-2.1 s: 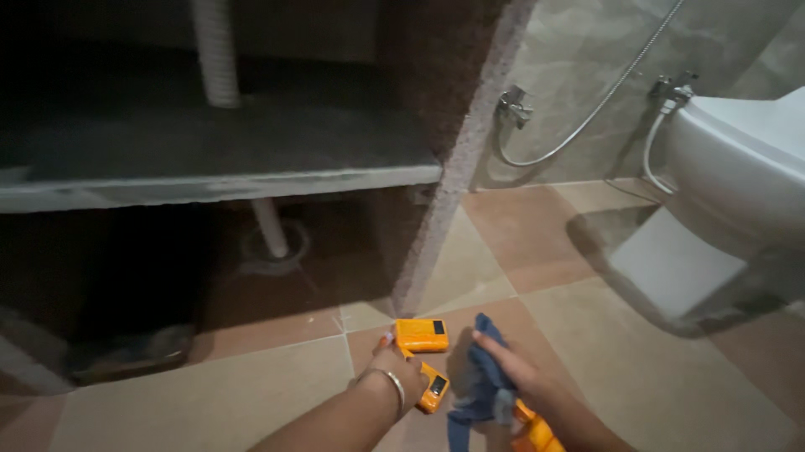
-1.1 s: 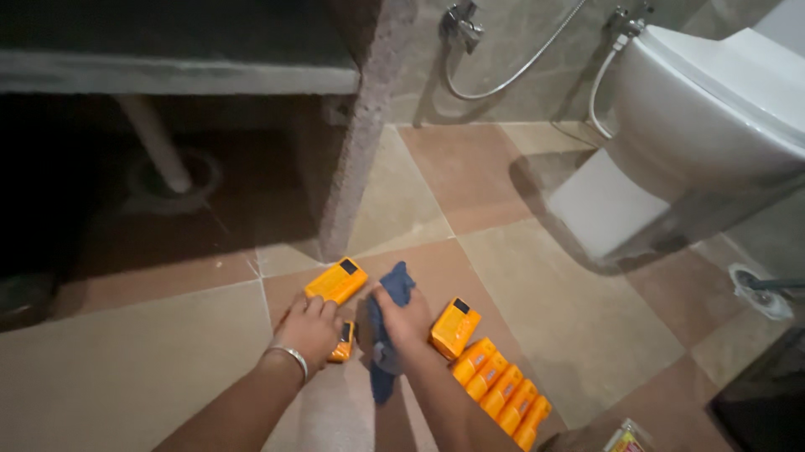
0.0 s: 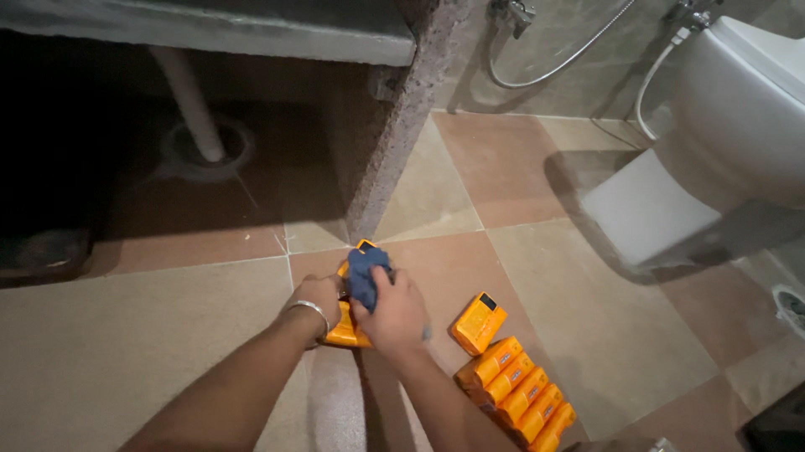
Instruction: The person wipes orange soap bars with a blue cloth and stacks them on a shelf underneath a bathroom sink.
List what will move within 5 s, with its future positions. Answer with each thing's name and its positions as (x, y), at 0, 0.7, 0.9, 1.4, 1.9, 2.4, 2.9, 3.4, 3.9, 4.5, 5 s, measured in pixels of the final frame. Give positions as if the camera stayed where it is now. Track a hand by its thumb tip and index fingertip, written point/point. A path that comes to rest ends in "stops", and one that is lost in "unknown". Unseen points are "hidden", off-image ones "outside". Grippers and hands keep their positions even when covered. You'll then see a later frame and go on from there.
blue cloth: (367, 274) (357, 267) (354, 262) (369, 267) (370, 308) (382, 309) (379, 291) (389, 208) outside outside outside
orange soap packet with red print: (343, 328) (345, 334) (350, 336) (352, 339) (341, 357) (364, 324) (343, 293) (337, 197) outside outside outside
orange soap bar with black label: (353, 261) (378, 257) (377, 255) (356, 273) (356, 273) (356, 273) (356, 273) (356, 273) (356, 273) hidden hidden
left hand: (329, 299)/(339, 284) (335, 282)/(333, 283) (340, 297)/(337, 296) (319, 323)/(292, 294) (334, 362)/(334, 332) (374, 357)/(358, 320) (353, 286)/(347, 281) (345, 185)/(331, 186) outside outside outside
right hand: (356, 304)/(374, 270) (353, 307)/(356, 273) (357, 301)/(357, 270) (353, 285)/(372, 260) (348, 319)/(367, 308) (388, 285)/(392, 289) (378, 248)/(371, 263) (349, 128)/(360, 163) outside outside outside

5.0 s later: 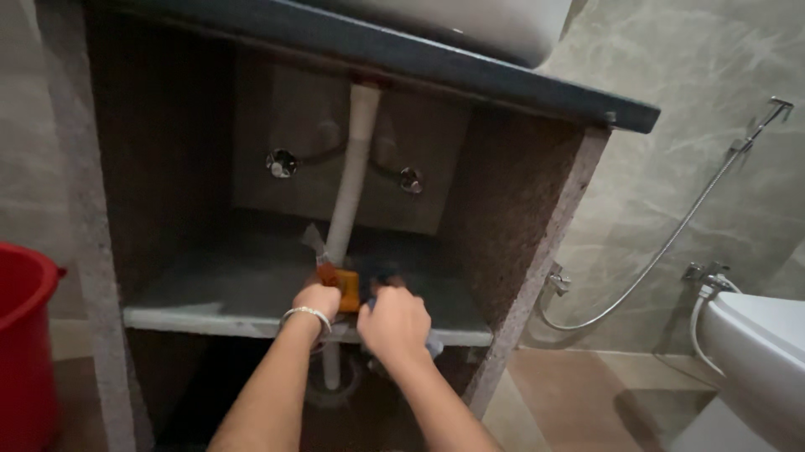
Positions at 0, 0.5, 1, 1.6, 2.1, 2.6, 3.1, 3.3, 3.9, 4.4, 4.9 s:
blue cloth: (387, 301) (363, 323) (400, 379) (381, 361) (385, 343) (416, 333) (446, 354) (449, 342) (461, 321) (472, 353) (476, 371)
orange soap packet with red print: (340, 286) (333, 283) (356, 293) (330, 303) (336, 299) (339, 296) (386, 282) (380, 276) (396, 303) (387, 308) (390, 316)
left hand: (335, 290)/(328, 292) (332, 293)/(325, 292) (352, 302)/(331, 288) (331, 317)/(329, 293) (336, 311)/(326, 282) (353, 310)/(337, 287) (391, 292)/(368, 271) (382, 288)/(364, 267) (399, 297)/(378, 267) (394, 300)/(377, 270) (395, 302)/(380, 272)
right hand: (365, 312)/(375, 302) (346, 354)/(352, 304) (373, 333)/(388, 306) (353, 319)/(356, 278) (364, 326)/(370, 278) (375, 330)/(391, 285) (383, 317)/(404, 286) (391, 315)/(413, 274) (415, 311)/(439, 280) (419, 299)/(428, 281) (402, 279)/(409, 264)

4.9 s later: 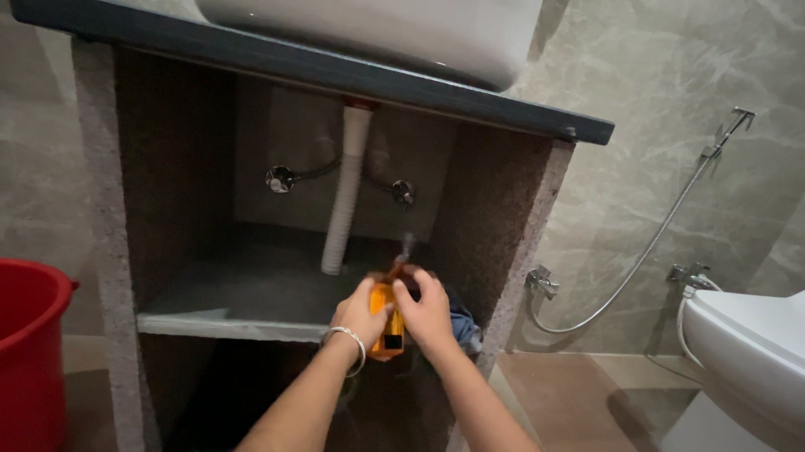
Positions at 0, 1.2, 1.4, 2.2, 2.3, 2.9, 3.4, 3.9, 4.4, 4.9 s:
orange soap packet with red print: (386, 319) (381, 316) (382, 316) (374, 319) (374, 318) (374, 319) (373, 317) (374, 315) (368, 314) (369, 330)
left hand: (391, 305)/(376, 278) (381, 301)/(367, 282) (379, 299)/(362, 281) (368, 300)/(354, 288) (367, 298)/(354, 288) (378, 305)/(356, 291) (370, 301)/(356, 284) (372, 296)/(354, 288) (368, 301)/(352, 283) (363, 307)/(355, 294)
right hand: (397, 284)/(403, 270) (401, 315)/(393, 307) (405, 303)/(390, 303) (399, 332)/(382, 318) (398, 338)/(379, 323) (397, 348)/(379, 324) (386, 351)/(382, 327) (380, 344)/(384, 337) (371, 348)/(379, 335) (372, 378)/(367, 319)

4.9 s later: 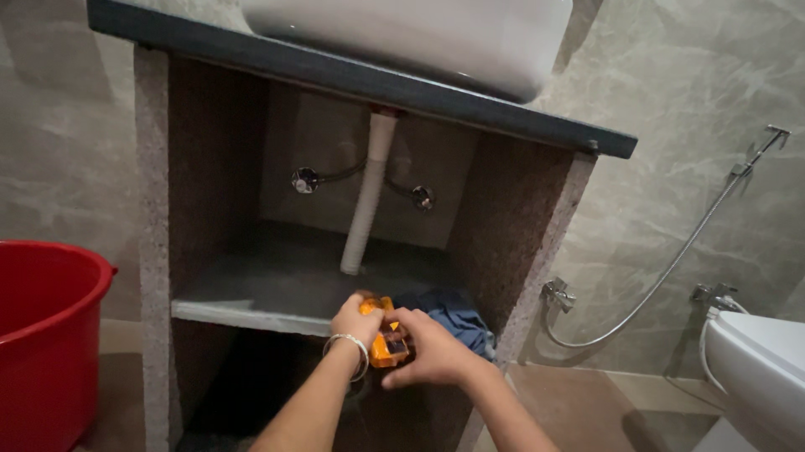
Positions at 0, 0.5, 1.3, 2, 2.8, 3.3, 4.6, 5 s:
blue cloth: (457, 320) (457, 320) (457, 320) (457, 320) (457, 320) (457, 320) (421, 315) (401, 294)
orange soap packet with red print: (385, 333) (382, 329) (383, 331) (397, 331) (440, 297) (492, 327) (375, 270) (382, 307)
left hand: (379, 311)/(371, 297) (379, 308)/(372, 297) (380, 306)/(375, 297) (386, 302)/(388, 296) (418, 274)/(415, 266) (478, 299)/(479, 287) (376, 275)/(368, 258) (390, 287)/(383, 274)
right hand: (387, 379)/(384, 322) (395, 344)/(390, 329) (376, 345)/(387, 321) (430, 302)/(428, 309) (530, 382)/(535, 385) (559, 406)/(565, 408) (415, 326)/(431, 299) (400, 310)/(410, 287)

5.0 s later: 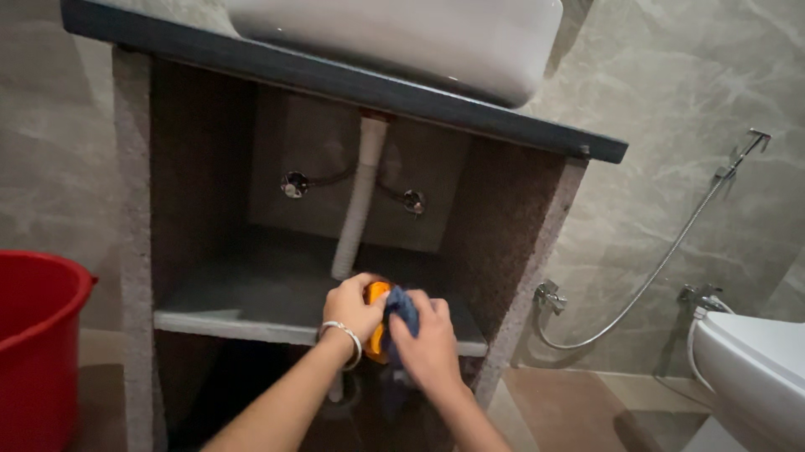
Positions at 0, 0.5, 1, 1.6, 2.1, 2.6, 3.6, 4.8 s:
blue cloth: (400, 324) (430, 345) (419, 352) (381, 352) (311, 323) (293, 321) (389, 349) outside
orange soap packet with red print: (377, 319) (379, 313) (387, 324) (272, 310) (171, 299) (179, 304) (216, 292) (216, 292)
left hand: (385, 296)/(378, 283) (370, 285)/(376, 275) (365, 276)/(360, 292) (309, 273)/(314, 245) (243, 281)/(259, 266) (242, 287)/(250, 276) (372, 336)/(373, 323) outside
right hand: (397, 321)/(406, 297) (430, 309)/(427, 305) (417, 314)/(402, 317) (376, 319)/(370, 310) (309, 312)/(321, 294) (295, 300)/(313, 296) (386, 326)/(390, 320) outside

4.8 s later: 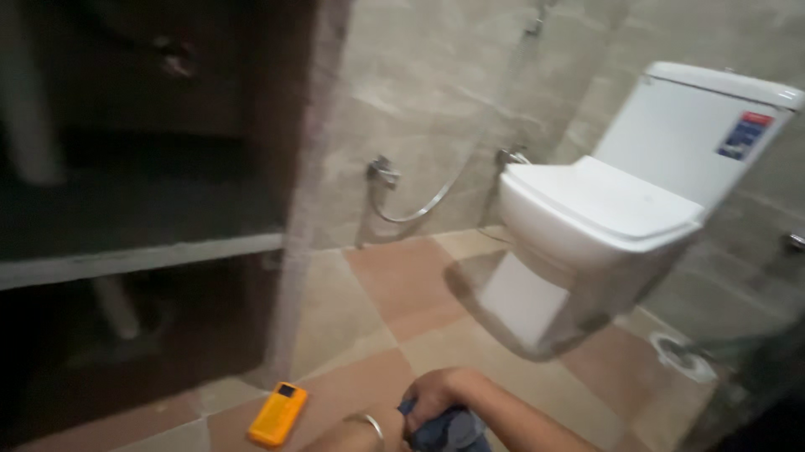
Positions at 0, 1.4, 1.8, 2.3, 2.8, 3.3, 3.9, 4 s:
blue cloth: (447, 429) outside outside (407, 398) (213, 383) (137, 381) (82, 407) (128, 388)
yellow soap multipack in clear wrap: hidden outside outside (274, 417) outside outside outside outside
left hand: (380, 431)/(385, 418) outside outside/(436, 439) (256, 414)/(275, 375) outside/(122, 426) outside outside outside
right hand: (412, 438)/(415, 425) outside outside (377, 409)/(391, 399) (179, 394)/(194, 353) (98, 409)/(134, 377) (80, 448)/(93, 408) (105, 422)/(125, 388)

